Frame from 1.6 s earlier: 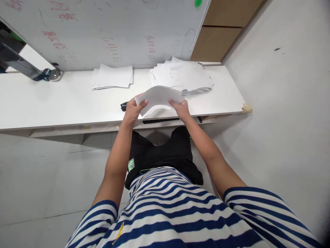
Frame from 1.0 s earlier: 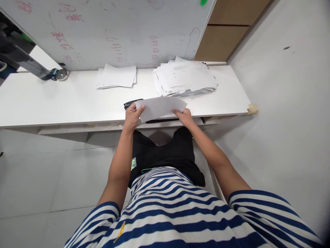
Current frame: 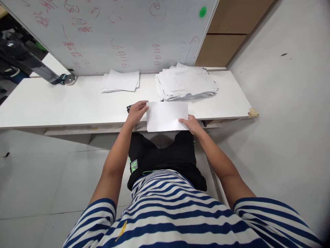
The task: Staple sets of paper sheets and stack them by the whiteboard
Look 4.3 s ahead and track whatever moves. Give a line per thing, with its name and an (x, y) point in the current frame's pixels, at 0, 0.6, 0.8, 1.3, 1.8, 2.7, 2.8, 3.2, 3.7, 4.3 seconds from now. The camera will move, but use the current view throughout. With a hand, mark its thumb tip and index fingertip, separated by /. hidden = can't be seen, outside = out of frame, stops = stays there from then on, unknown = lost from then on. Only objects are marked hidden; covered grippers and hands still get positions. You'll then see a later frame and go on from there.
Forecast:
black stapler: (129, 108) (143, 110) (143, 110) (146, 110) (146, 110) (145, 108) (145, 108) (134, 108) stops
set of blank white sheets: (167, 116) (165, 117) (164, 117) (163, 116) (163, 116) (177, 111) (175, 112) (156, 101) (124, 79) (122, 81)
left hand: (149, 106)/(149, 103) (145, 113)/(143, 109) (147, 115)/(145, 111) (147, 98)/(143, 100) (147, 99)/(143, 99) (147, 111)/(144, 106) (147, 111)/(144, 106) (138, 110)/(136, 106) stops
right hand: (178, 119)/(178, 118) (176, 120)/(177, 119) (174, 121)/(175, 120) (174, 120)/(175, 119) (173, 119)/(174, 120) (188, 111)/(188, 112) (187, 112)/(187, 112) (170, 103)/(170, 103) (127, 78)/(130, 74) (128, 90)/(126, 83)

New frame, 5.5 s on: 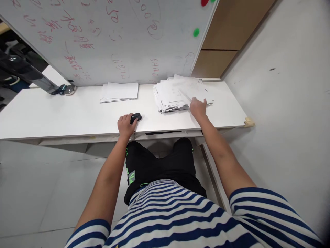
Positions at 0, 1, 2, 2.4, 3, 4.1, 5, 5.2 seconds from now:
set of sheets with printed table: (192, 92) (195, 93) (165, 115) (166, 117) (162, 113) (166, 111) (166, 117) (169, 117)
left hand: (136, 119)/(134, 115) (136, 118)/(133, 114) (149, 117)/(148, 116) (152, 117)/(150, 116) (153, 117)/(153, 115) (152, 117)/(151, 112) (151, 120)/(149, 118) (148, 119)/(148, 122)
right hand: (193, 102)/(192, 100) (196, 103)/(195, 101) (182, 117)/(181, 116) (177, 116)/(178, 117) (172, 117)/(172, 116) (178, 114)/(178, 113) (180, 117)/(179, 118) (182, 117)/(181, 119)

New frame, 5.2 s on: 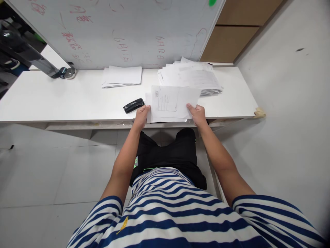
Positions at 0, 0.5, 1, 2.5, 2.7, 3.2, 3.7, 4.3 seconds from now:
black stapler: (134, 105) (134, 105) (134, 105) (140, 107) (139, 108) (141, 109) (143, 110) (139, 110)
set of sheets with printed table: (173, 103) (174, 101) (174, 101) (165, 113) (163, 115) (162, 118) (162, 119) (174, 114)
left hand: (151, 104)/(151, 109) (153, 104)/(150, 110) (153, 102)/(147, 111) (142, 111)/(141, 106) (142, 111)/(141, 106) (144, 93)/(142, 98) (147, 98)/(143, 96) (130, 97)/(135, 106)
right hand: (187, 104)/(186, 107) (189, 103)/(187, 105) (188, 103)/(187, 103) (175, 117)/(176, 116) (173, 119)/(174, 118) (171, 122)/(172, 120) (171, 124)/(171, 123) (183, 116)/(184, 114)

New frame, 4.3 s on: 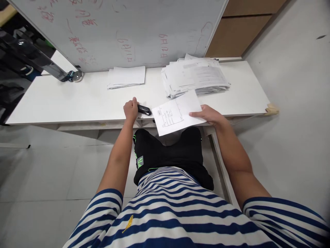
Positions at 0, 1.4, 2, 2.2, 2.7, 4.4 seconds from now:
black stapler: (143, 110) (141, 106) (139, 105) stops
set of sheets with printed table: (178, 113) (117, 73) (128, 72) stops
set of white sheets with text on one side: (208, 75) (208, 75) (208, 75) (208, 72) (204, 73) (160, 65)
left hand: (133, 98)/(139, 106) (132, 97)/(136, 105) (129, 97)/(133, 104) (129, 97)/(134, 104) (129, 97)/(134, 104) (129, 99)/(129, 94)
right hand: (187, 115)/(189, 113) (138, 74)/(144, 64) (190, 85)/(198, 79) (189, 81)/(199, 76) (193, 74)/(194, 70) (185, 63)/(177, 60)

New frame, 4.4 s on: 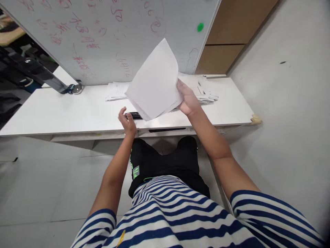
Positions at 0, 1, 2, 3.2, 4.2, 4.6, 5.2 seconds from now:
black stapler: (134, 116) (134, 116) (134, 116) (147, 118) (145, 119) (146, 117) (141, 114)
set of white sheets with text on one side: (155, 81) (168, 109) (166, 114) (165, 128) (165, 130) (164, 130) (183, 117)
left hand: (127, 110)/(127, 106) (153, 112)/(152, 110) (156, 115)/(153, 115) (149, 121)/(147, 116) (154, 107)/(150, 106) (150, 104)/(149, 105) (142, 115)/(138, 112)
right hand: (176, 81)/(170, 78) (188, 102)/(185, 103) (179, 117)/(181, 116) (178, 133)/(178, 132) (177, 135)/(178, 137) (177, 134)/(177, 136) (201, 120)/(200, 123)

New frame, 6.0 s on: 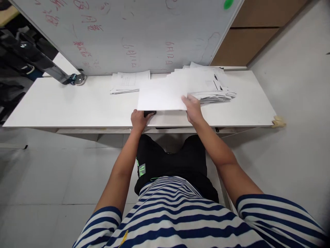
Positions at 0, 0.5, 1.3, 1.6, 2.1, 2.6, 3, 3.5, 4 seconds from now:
black stapler: (148, 113) (150, 113) (148, 112) (147, 111) (147, 111) (148, 111) (147, 110) (147, 111) (139, 113)
set of white sheets with text on one side: (163, 94) (148, 88) (131, 82) stops
loose white sheets: hidden hidden hidden (193, 83) (194, 84) (194, 83) (193, 83) (193, 83) (179, 83)
left hand: (151, 113)/(146, 111) (153, 114)/(147, 113) (151, 112)/(145, 111) (150, 112)/(145, 110) (150, 112)/(145, 110) (150, 112)/(145, 110) (150, 112)/(145, 110) (150, 112)/(145, 110) (156, 115)/(150, 106)

